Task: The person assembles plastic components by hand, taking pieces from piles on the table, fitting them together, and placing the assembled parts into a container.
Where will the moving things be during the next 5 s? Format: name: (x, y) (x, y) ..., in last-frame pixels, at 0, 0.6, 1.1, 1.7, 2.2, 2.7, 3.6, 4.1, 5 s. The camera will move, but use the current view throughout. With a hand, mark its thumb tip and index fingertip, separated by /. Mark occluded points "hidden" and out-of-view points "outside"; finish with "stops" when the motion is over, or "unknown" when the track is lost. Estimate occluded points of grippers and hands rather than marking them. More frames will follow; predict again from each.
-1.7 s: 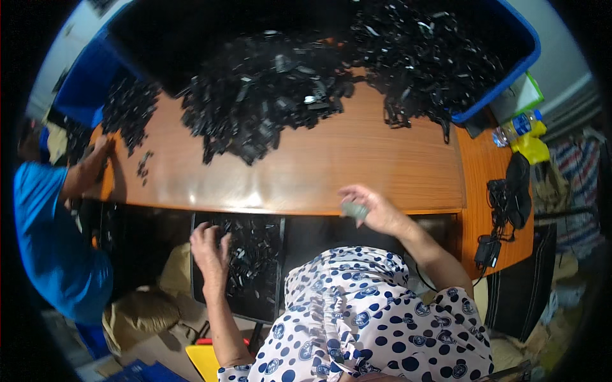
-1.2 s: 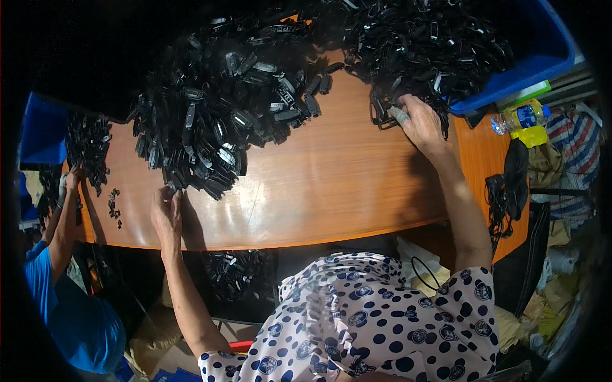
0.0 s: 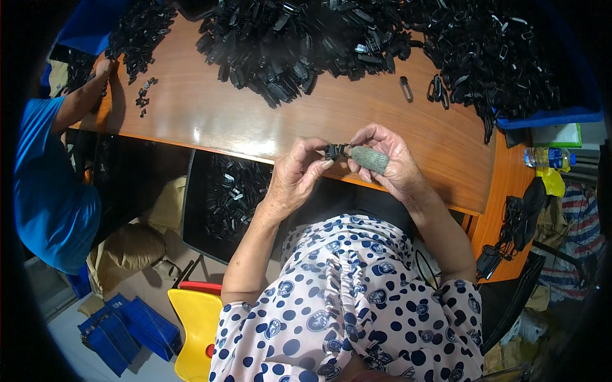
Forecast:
black plastic buckle body: (332, 151) (342, 169) (347, 143) hidden hidden hidden hidden hidden hidden
black plastic loop clip: (348, 151) (352, 170) (354, 149) hidden hidden hidden hidden hidden hidden
black plastic buckle body: hidden hidden hidden hidden (260, 96) (336, 131) (361, 161) (364, 170) (367, 149)
black plastic loop clip: (406, 89) (406, 89) (406, 89) (402, 86) (408, 94) (363, 134) (380, 162) (376, 169) (374, 148)
left hand: (327, 161)/(322, 146) (343, 176)/(342, 161) (348, 155)/(348, 142) (249, 106)/(251, 90) (258, 98)/(250, 97) (339, 144)/(335, 126) (358, 170)/(355, 154) (366, 179)/(361, 166) (375, 149)/(382, 147)
right hand: (358, 152)/(354, 140) (363, 168)/(361, 164) (353, 162)/(337, 128) (403, 108)/(408, 90) (406, 97)/(406, 85) (371, 144)/(375, 133) (386, 164)/(379, 153) (382, 170)/(378, 168) (375, 157)/(366, 136)

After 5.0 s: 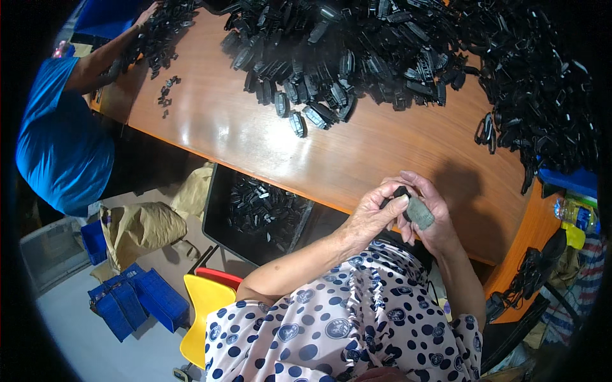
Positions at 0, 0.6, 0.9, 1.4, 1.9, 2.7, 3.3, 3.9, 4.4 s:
black plastic buckle body: (297, 124) (297, 115) (318, 136) (382, 180) (383, 193) (387, 193) (386, 251) (372, 261) hidden
black plastic loop clip: hidden hidden hidden (487, 118) (401, 192) (396, 194) (396, 249) (379, 262) hidden
left hand: (407, 199)/(415, 195) (301, 122)/(288, 117) (322, 145)/(314, 141) (381, 189)/(380, 174) (382, 201)/(381, 187) (386, 202)/(388, 189) (386, 260)/(385, 245) (371, 266)/(373, 250) (270, 230)/(261, 214)
right hand: (405, 205)/(401, 176) (484, 138)/(491, 135) (477, 128)/(481, 114) (481, 127)/(487, 102) (415, 200)/(411, 186) (405, 196)/(404, 193) (401, 255)/(393, 245) (382, 273)/(367, 262) (370, 220)/(371, 185)

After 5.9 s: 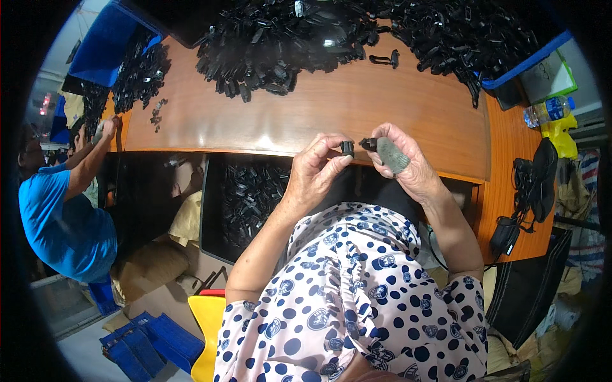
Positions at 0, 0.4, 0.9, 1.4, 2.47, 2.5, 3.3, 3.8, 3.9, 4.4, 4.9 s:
black plastic buckle body: (347, 148) (355, 151) (360, 151) (354, 120) (356, 77) (355, 77) hidden hidden hidden hidden hidden
black plastic loop clip: (369, 144) (373, 149) (368, 152) (360, 124) (360, 83) (358, 83) hidden hidden hidden hidden hidden
black plastic buckle body: hidden hidden hidden hidden hidden hidden (344, 61) (348, 98) (352, 102) (351, 118) (354, 126)
black plastic loop clip: (395, 58) (395, 58) (395, 58) (395, 58) (395, 58) (395, 58) (389, 61) (396, 68) (393, 67) (367, 112) (367, 123)
left hand: (349, 158)/(349, 143) (355, 161)/(356, 147) (358, 159)/(359, 142) (355, 132)/(354, 118) (354, 71)/(361, 72) (352, 68)/(358, 68) (338, 73)/(346, 59) (353, 106)/(352, 94) (355, 110)/(356, 102) (354, 126)/(353, 110) (354, 135)/(353, 119)
right hand: (378, 148)/(373, 135) (378, 155)/(373, 139) (376, 148)/(375, 144) (363, 116)/(348, 114) (369, 86)/(361, 62) (372, 86)/(363, 59) (394, 62)/(391, 49) (403, 66)/(399, 50) (393, 72)/(393, 54) (381, 118)/(378, 104) (374, 127)/(369, 117)

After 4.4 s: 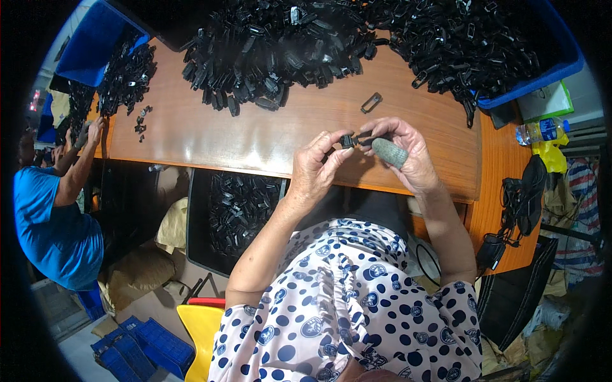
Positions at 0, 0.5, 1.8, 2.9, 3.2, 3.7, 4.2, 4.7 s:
black plastic loop clip: (364, 138) (363, 147) (347, 154) hidden hidden hidden hidden hidden
black plastic buckle body: hidden hidden hidden hidden (265, 106) (324, 151) (338, 168) (342, 153)
black plastic loop clip: (371, 102) (371, 102) (371, 102) (375, 110) (373, 107) (339, 151) (349, 168) (352, 157)
left hand: (350, 151)/(349, 133) (349, 160)/(349, 143) (338, 156)/(340, 141) (263, 113)/(250, 122) (268, 111)/(257, 114) (327, 161)/(326, 145) (338, 175)/(336, 160) (345, 164)/(344, 151)
right hand: (380, 147)/(376, 132) (371, 155)/(366, 145) (346, 157)/(335, 129) (380, 111)/(370, 95) (370, 116)/(366, 106) (348, 157)/(340, 145) (357, 168)/(350, 158) (351, 152)/(344, 150)

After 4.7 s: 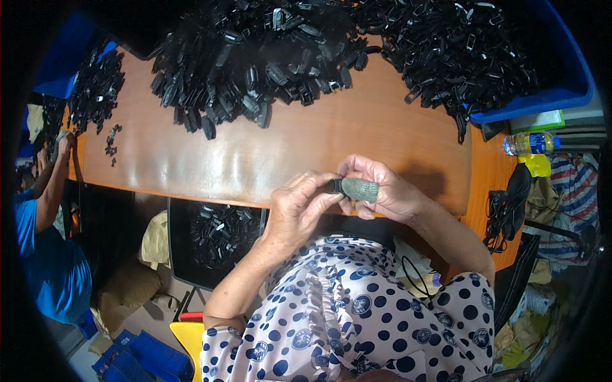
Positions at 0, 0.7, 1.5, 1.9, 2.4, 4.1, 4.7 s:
black plastic buckle body: (334, 186) (368, 126) hidden hidden hidden hidden hidden
black plastic loop clip: (343, 186) (382, 114) hidden hidden hidden hidden hidden
black plastic buckle body: hidden hidden (354, 83) (348, 149) (342, 176) (349, 77) hidden
black plastic loop clip: (413, 95) (413, 95) (403, 101) (378, 143) (369, 185) (350, 82) hidden
left hand: (338, 198)/(335, 182) (371, 122)/(377, 126) (345, 87)/(346, 82) (343, 137)/(341, 135) (346, 188)/(345, 171) (357, 81)/(359, 75) (352, 72)/(358, 73)
right hand: (345, 188)/(336, 181) (374, 137)/(367, 110) (404, 110)/(404, 94) (397, 150)/(395, 136) (386, 196)/(379, 172) (388, 83)/(386, 59) (386, 77)/(382, 70)

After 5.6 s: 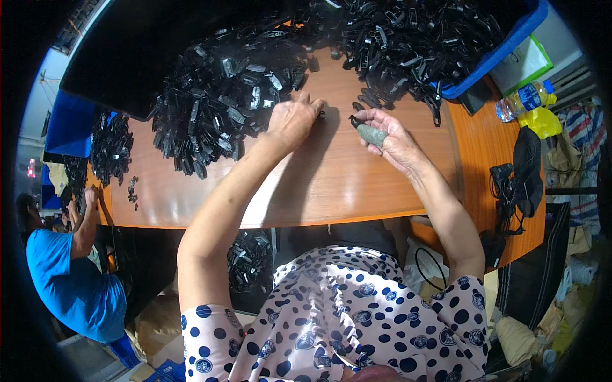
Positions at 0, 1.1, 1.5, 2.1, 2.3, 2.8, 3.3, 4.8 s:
black plastic buckle body: (319, 113) (285, 194) (282, 204) (295, 230) (279, 221) (252, 246) hidden hidden
black plastic loop clip: (356, 122) (292, 194) (289, 201) (301, 228) (283, 220) (255, 246) hidden hidden
left hand: (304, 115)/(314, 106) (287, 204)/(280, 181) (283, 213)/(275, 195) (295, 237)/(288, 229) (282, 230)/(278, 217) (261, 249)/(262, 238) (222, 226)/(213, 215) (281, 202)/(276, 184)
right hand: (361, 131)/(357, 116) (295, 210)/(291, 185) (292, 216)/(288, 197) (301, 220)/(305, 219) (268, 224)/(277, 209) (244, 251)/(238, 240) (277, 238)/(267, 219) (321, 143)/(312, 132)

